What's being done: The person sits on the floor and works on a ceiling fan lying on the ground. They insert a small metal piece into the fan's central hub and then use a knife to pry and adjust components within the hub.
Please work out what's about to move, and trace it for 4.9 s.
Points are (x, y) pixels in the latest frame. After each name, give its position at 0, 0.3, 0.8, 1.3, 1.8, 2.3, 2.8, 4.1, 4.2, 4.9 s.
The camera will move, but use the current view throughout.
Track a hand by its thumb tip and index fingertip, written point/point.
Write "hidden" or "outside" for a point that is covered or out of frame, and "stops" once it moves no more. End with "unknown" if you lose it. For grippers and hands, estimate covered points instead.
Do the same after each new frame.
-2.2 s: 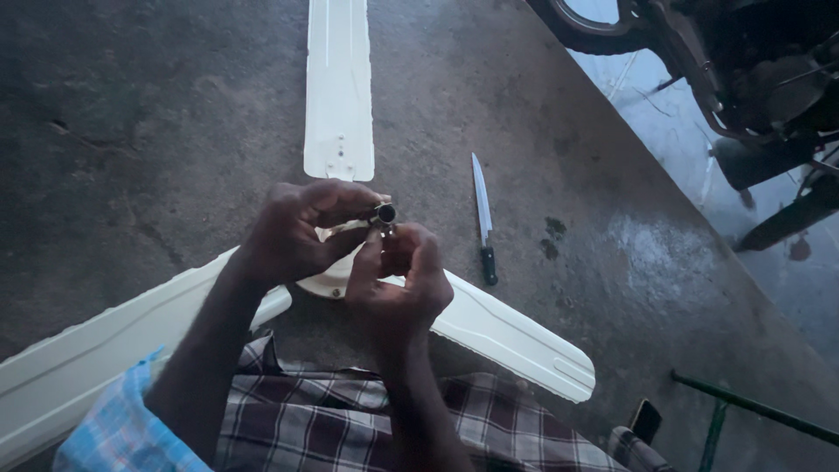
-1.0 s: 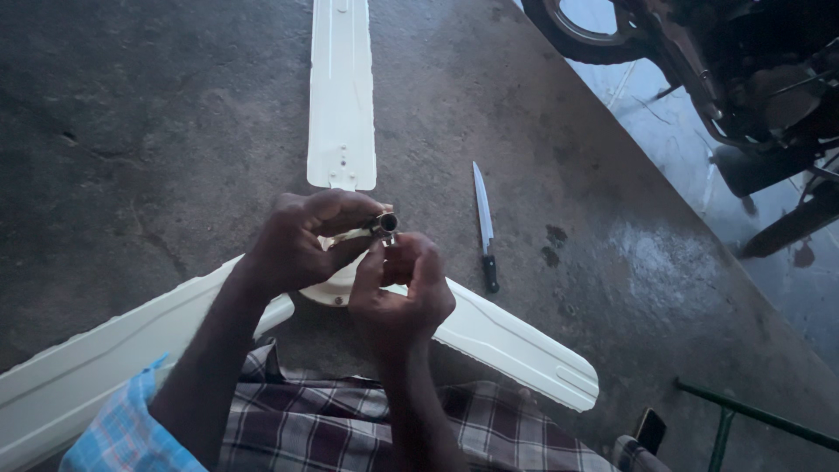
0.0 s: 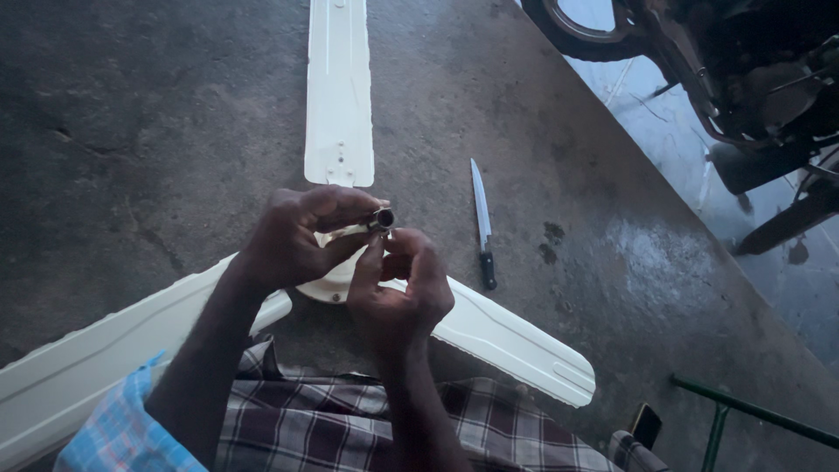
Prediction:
left hand: (368, 237)/(373, 204) (368, 235)/(373, 202) (368, 234)/(376, 198) (372, 234)/(376, 200) (371, 235)/(376, 201) (373, 238)/(373, 198) (368, 231)/(384, 192) (366, 230)/(381, 193) (365, 229)/(381, 196) (355, 225)/(369, 192)

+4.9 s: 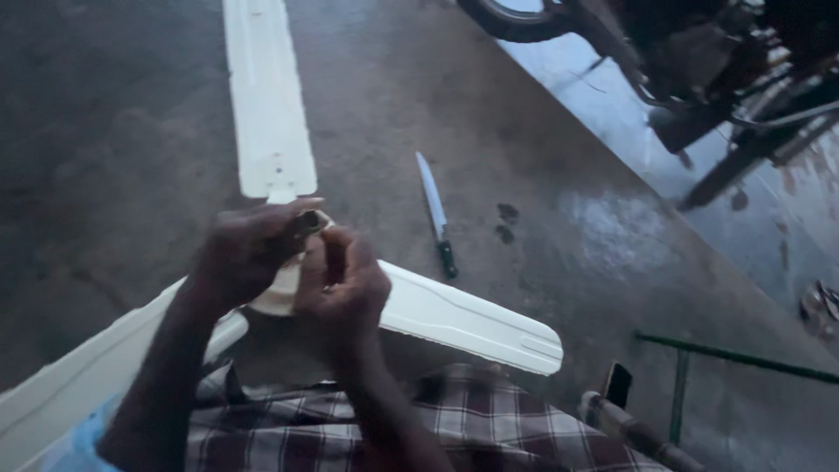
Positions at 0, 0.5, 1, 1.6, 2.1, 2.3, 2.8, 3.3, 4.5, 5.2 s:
white three-blade ceiling fan: (282, 269) (279, 269) (271, 271) (270, 251) (260, 269) (260, 269) (260, 269) (226, 273) (276, 257) (279, 249)
left hand: (302, 237)/(312, 202) (305, 241)/(311, 191) (305, 242)/(303, 191) (288, 217)/(274, 177) (247, 279)/(186, 246) (264, 321)/(226, 292) (303, 350)/(283, 343) (254, 281)/(222, 279) (306, 224)/(302, 208) (327, 226)/(320, 213)
right hand: (315, 241)/(326, 233) (311, 238)/(325, 227) (312, 251)/(323, 239) (327, 268)/(338, 245) (358, 334)/(361, 314) (391, 377)/(397, 355) (403, 358)/(401, 348) (401, 316)/(400, 306) (398, 320)/(400, 250) (392, 320)/(381, 265)

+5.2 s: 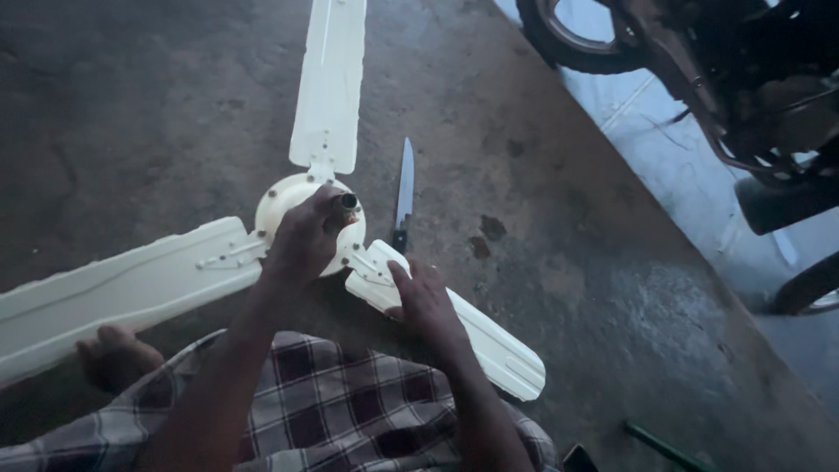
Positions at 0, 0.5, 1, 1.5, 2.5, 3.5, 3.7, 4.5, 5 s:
white three-blade ceiling fan: (309, 226) (311, 229) (304, 234) (325, 234) (319, 238) (307, 249) (302, 251) (303, 255) (310, 250)
left hand: (350, 214)/(346, 201) (337, 201)/(337, 201) (339, 217)/(339, 201) (368, 232)/(366, 215) (369, 222)/(360, 197) (374, 237)/(368, 215) (369, 234)/(371, 214) (368, 242)/(361, 223) (368, 240)/(366, 220)
right hand: (390, 316)/(393, 262) (364, 317)/(359, 289) (368, 329)/(363, 303) (379, 311)/(389, 260) (384, 289)/(387, 271) (363, 248)/(375, 239) (359, 248)/(371, 240) (370, 248)/(368, 253) (384, 267)/(378, 258)

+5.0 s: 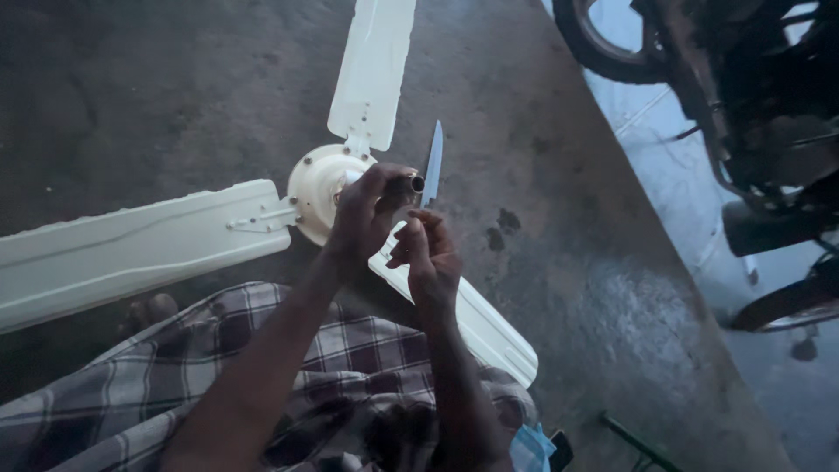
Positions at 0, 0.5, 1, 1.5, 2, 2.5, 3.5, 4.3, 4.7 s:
white three-blade ceiling fan: (338, 195) (365, 186) (388, 183) (386, 187) (360, 183) (341, 190) stops
left hand: (404, 192)/(406, 172) (406, 187)/(406, 161) (421, 194)/(397, 171) (412, 185)/(410, 163) (408, 177)/(404, 162) (409, 188)/(408, 167) stops
right hand: (413, 221)/(407, 213) (395, 247)/(399, 231) (406, 231)/(432, 184) (418, 225)/(430, 193) (406, 203)/(421, 196) (408, 193)/(416, 189) (408, 190)/(405, 190) (413, 190)/(402, 198) (416, 191)/(403, 198)

